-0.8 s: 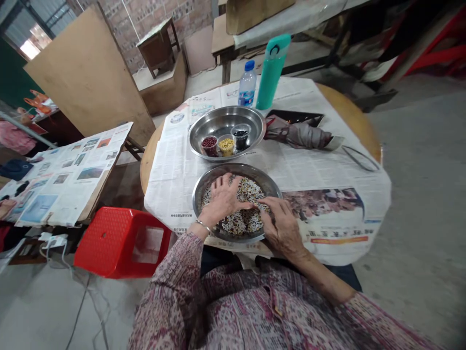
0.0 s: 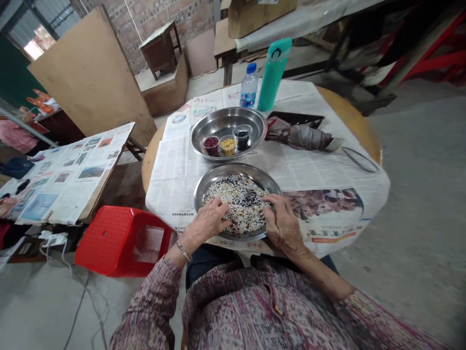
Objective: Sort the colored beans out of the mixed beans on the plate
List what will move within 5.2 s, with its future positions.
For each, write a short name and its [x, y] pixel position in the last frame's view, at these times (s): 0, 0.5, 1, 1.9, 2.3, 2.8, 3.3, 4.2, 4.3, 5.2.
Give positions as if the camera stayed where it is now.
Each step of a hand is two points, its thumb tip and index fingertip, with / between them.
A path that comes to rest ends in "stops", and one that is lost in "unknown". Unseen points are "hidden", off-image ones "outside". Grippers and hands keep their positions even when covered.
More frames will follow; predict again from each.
left hand: [231, 222]/[230, 215] [244, 206]/[255, 199] [221, 197]/[226, 202] [235, 205]/[240, 209] [240, 222]/[248, 224] [236, 199]/[239, 189] [246, 217]/[254, 219] [226, 193]/[230, 196] [220, 199]/[223, 203] [229, 215]/[233, 219]

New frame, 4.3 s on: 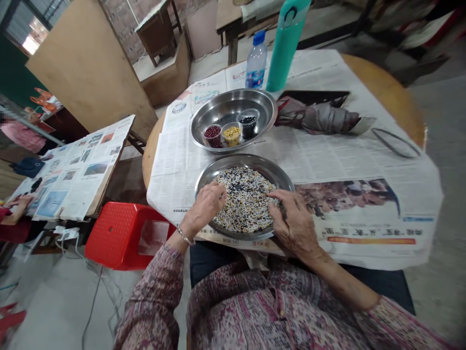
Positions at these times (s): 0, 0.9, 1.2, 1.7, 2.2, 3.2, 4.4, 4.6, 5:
left hand: [221, 195]/[226, 199] [231, 212]/[236, 216] [216, 211]/[221, 205] [232, 182]/[245, 175] [242, 196]/[250, 196] [263, 187]/[249, 167] [216, 202]/[215, 212] [217, 205]/[220, 204] [209, 200]/[216, 202]
right hand: [270, 205]/[265, 195] [270, 206]/[265, 196] [269, 206]/[265, 195] [271, 205]/[265, 195] [277, 204]/[268, 194] [276, 206]/[269, 191] [247, 227]/[249, 233] [239, 219]/[237, 223] [220, 213]/[212, 205]

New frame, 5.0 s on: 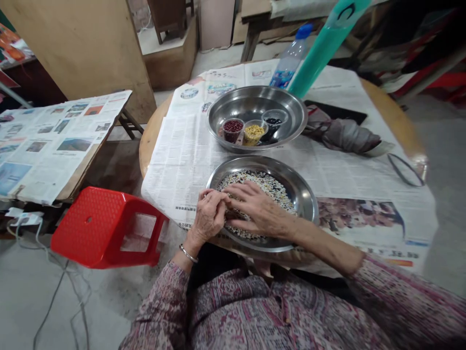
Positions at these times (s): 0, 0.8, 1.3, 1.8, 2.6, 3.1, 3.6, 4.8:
right hand: [231, 216]/[223, 205] [243, 205]/[239, 202] [263, 222]/[255, 226] [234, 207]/[228, 202] [255, 227]/[248, 229] [255, 197]/[248, 197] [241, 197]/[237, 202] [240, 228]/[237, 226]

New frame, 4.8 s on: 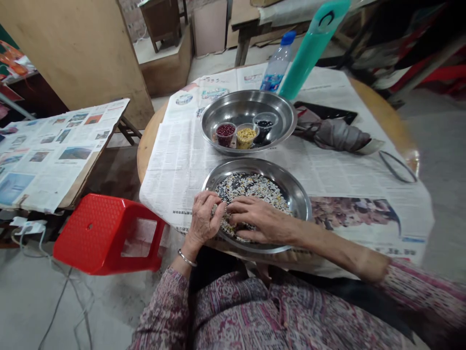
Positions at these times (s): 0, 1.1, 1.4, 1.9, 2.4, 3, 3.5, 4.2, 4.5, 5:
right hand: [236, 231]/[233, 229] [247, 204]/[237, 207] [234, 200]/[232, 194] [227, 224]/[221, 227] [257, 208]/[251, 206] [251, 200]/[247, 202] [245, 194]/[239, 193] [248, 229]/[243, 232] [241, 203]/[238, 193] [222, 212]/[217, 216]

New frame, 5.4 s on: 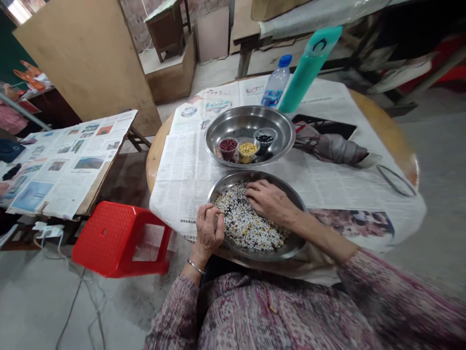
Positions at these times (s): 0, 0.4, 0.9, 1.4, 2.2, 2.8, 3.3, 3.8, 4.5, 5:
left hand: [220, 216]/[222, 215] [238, 236]/[244, 231] [254, 193]/[245, 185] [273, 231]/[278, 226] [272, 218]/[279, 218] [249, 225]/[250, 219] [255, 227]/[260, 232] [229, 212]/[240, 207] [273, 224]/[279, 223] [254, 243]/[257, 243]
right hand: [248, 199]/[244, 199] [259, 233]/[246, 232] [284, 217]/[271, 211] [297, 219]/[287, 209] [295, 220]/[285, 211] stops

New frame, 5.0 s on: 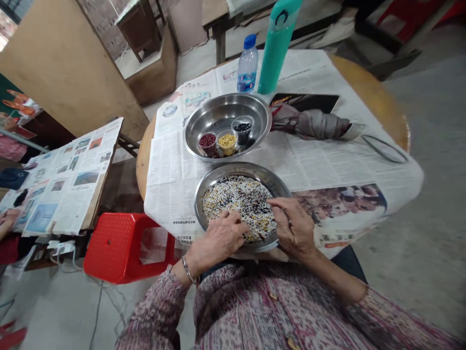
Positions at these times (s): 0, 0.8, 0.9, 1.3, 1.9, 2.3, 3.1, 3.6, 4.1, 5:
left hand: [242, 236]/[246, 236] [226, 206]/[232, 203] [239, 210]/[245, 209] [247, 201]/[252, 198] [236, 228]/[238, 221] [241, 196]/[242, 199] [220, 214]/[217, 220] stops
right hand: [274, 210]/[265, 204] [275, 210]/[265, 204] [274, 210]/[266, 204] [275, 210]/[265, 205] [274, 210]/[265, 205] [271, 210]/[266, 206] [240, 208]/[235, 202] [231, 218]/[227, 222] [226, 209]/[223, 207] [241, 213]/[239, 218]

